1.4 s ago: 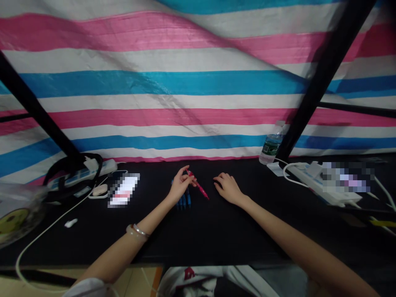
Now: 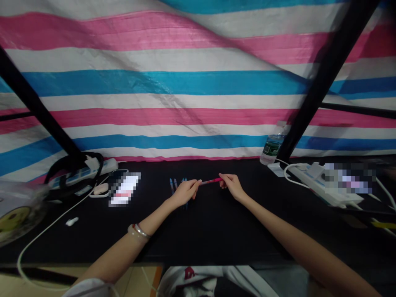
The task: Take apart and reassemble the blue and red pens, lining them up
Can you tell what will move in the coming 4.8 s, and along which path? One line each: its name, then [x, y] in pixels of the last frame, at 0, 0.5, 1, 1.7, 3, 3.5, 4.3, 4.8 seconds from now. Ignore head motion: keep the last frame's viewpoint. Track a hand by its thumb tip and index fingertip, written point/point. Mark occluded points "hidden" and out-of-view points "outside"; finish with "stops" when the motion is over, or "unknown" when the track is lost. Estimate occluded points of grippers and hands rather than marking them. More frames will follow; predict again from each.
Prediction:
left hand: [201, 181]/[197, 193] [202, 181]/[194, 195] [199, 177]/[195, 188] [199, 176]/[193, 188] [192, 171]/[186, 186] [192, 171]/[187, 187] [194, 171]/[189, 191] [194, 171]/[189, 191]
right hand: [219, 173]/[221, 186] [220, 172]/[224, 188] [223, 169]/[226, 188] [221, 172]/[225, 188] [215, 181]/[217, 180] [215, 181]/[212, 181] [216, 182]/[213, 182] [214, 183]/[209, 181]

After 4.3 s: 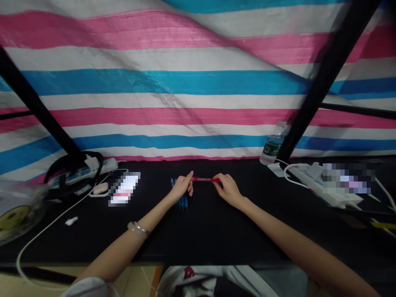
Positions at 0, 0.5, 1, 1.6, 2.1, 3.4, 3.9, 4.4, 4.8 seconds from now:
red pen: [205, 180] [204, 180] [206, 181] [207, 183] [210, 179] [227, 169] [227, 169] [223, 170] [220, 172]
left hand: [193, 171]/[189, 191] [193, 171]/[189, 191] [199, 177]/[196, 181] [201, 185]/[201, 189] [201, 184]/[202, 186] [196, 177]/[198, 175] stops
right hand: [215, 182]/[213, 181] [213, 183]/[209, 180] [214, 183]/[210, 181] [214, 183]/[211, 183] [223, 179]/[216, 177] [227, 173]/[225, 167] [225, 173]/[227, 170] [222, 173]/[222, 169] [221, 175]/[220, 172]

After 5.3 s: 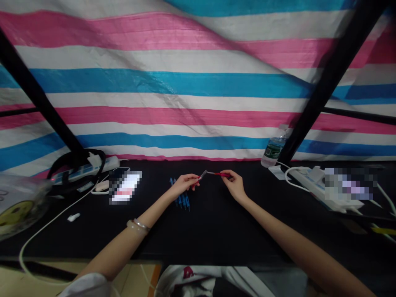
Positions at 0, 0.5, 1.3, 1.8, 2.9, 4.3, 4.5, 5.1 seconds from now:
red pen: [219, 174] [212, 177] [208, 179] [208, 179] [206, 175] [204, 179] [205, 180] [202, 179]
left hand: [199, 180]/[201, 180] [199, 179]/[201, 180] [197, 175]/[199, 179] [197, 175]/[199, 178] [193, 172]/[194, 176] [194, 174]/[193, 174] [194, 174]/[193, 174] [195, 170]/[190, 164]
right hand: [224, 177]/[221, 173] [224, 178]/[220, 175] [218, 181]/[215, 178] [215, 182]/[213, 179] [222, 177]/[222, 180] [215, 178]/[219, 191] [212, 182]/[214, 185] [208, 188]/[211, 191]

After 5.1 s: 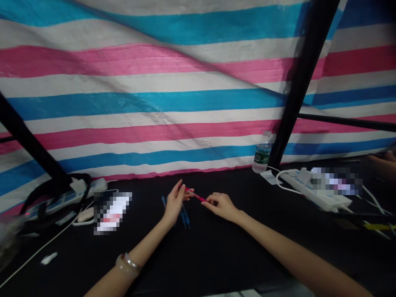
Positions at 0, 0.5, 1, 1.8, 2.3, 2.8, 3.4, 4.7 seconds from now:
red pen: [196, 195] [186, 198] [188, 201] [188, 201] [188, 199] [189, 201] [192, 204] [214, 197]
left hand: [187, 186]/[183, 180] [185, 187]/[180, 179] [186, 187]/[181, 181] [186, 187]/[180, 182] [186, 187]/[181, 180] [186, 187]/[181, 183] [191, 191]/[186, 182] [186, 200]/[181, 205]
right hand: [203, 204]/[206, 206] [207, 197]/[207, 203] [208, 196]/[208, 202] [209, 196]/[208, 202] [209, 196]/[208, 201] [209, 196]/[209, 202] [202, 203]/[204, 212] [214, 200]/[218, 205]

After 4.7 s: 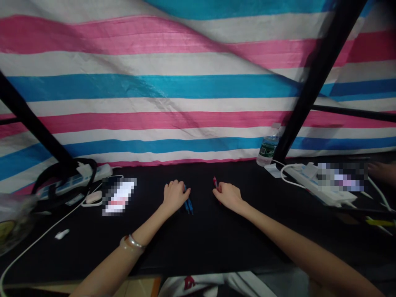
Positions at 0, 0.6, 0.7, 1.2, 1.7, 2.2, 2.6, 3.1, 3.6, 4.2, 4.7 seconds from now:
red pen: [216, 186] [213, 195] [212, 195] [210, 196] [211, 200] stops
blue pen: [189, 202] [190, 196] [190, 194] [186, 178] [199, 180] [201, 182] stops
left hand: [189, 188]/[183, 192] [192, 189]/[187, 195] [192, 187]/[188, 193] [188, 177]/[187, 179] [197, 183]/[196, 179] [199, 184]/[198, 183] [197, 183]/[193, 182] [198, 185]/[192, 190] [198, 185]/[192, 190] [199, 187]/[189, 193] [199, 188]/[189, 195]
right hand: [216, 189]/[219, 194] [211, 193]/[216, 200] [210, 194]/[216, 201] [208, 194]/[215, 203] [218, 176]/[214, 183] [217, 175]/[221, 189] [216, 175]/[223, 192] [217, 176]/[224, 192] [214, 178]/[217, 191] [213, 179]/[215, 185] [214, 179]/[215, 184]

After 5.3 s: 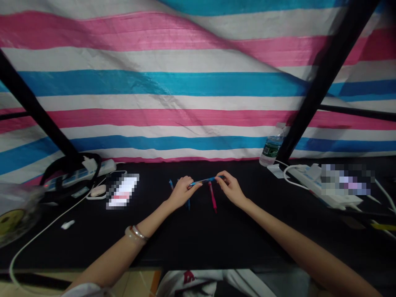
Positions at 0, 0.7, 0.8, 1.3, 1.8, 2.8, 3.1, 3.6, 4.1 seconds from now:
left hand: [201, 184]/[190, 192] [202, 186]/[191, 192] [202, 186]/[193, 189] [199, 183]/[198, 183] [202, 187]/[201, 182] [202, 186]/[205, 186] [203, 187]/[206, 186] [203, 187]/[201, 187] [196, 181]/[196, 180]
right hand: [216, 179]/[216, 180] [214, 183]/[210, 179] [213, 185]/[207, 179] [217, 183]/[208, 178] [216, 183]/[209, 182] [217, 182]/[211, 182] [217, 182]/[212, 183] [218, 183]/[213, 183] [223, 179]/[216, 176]

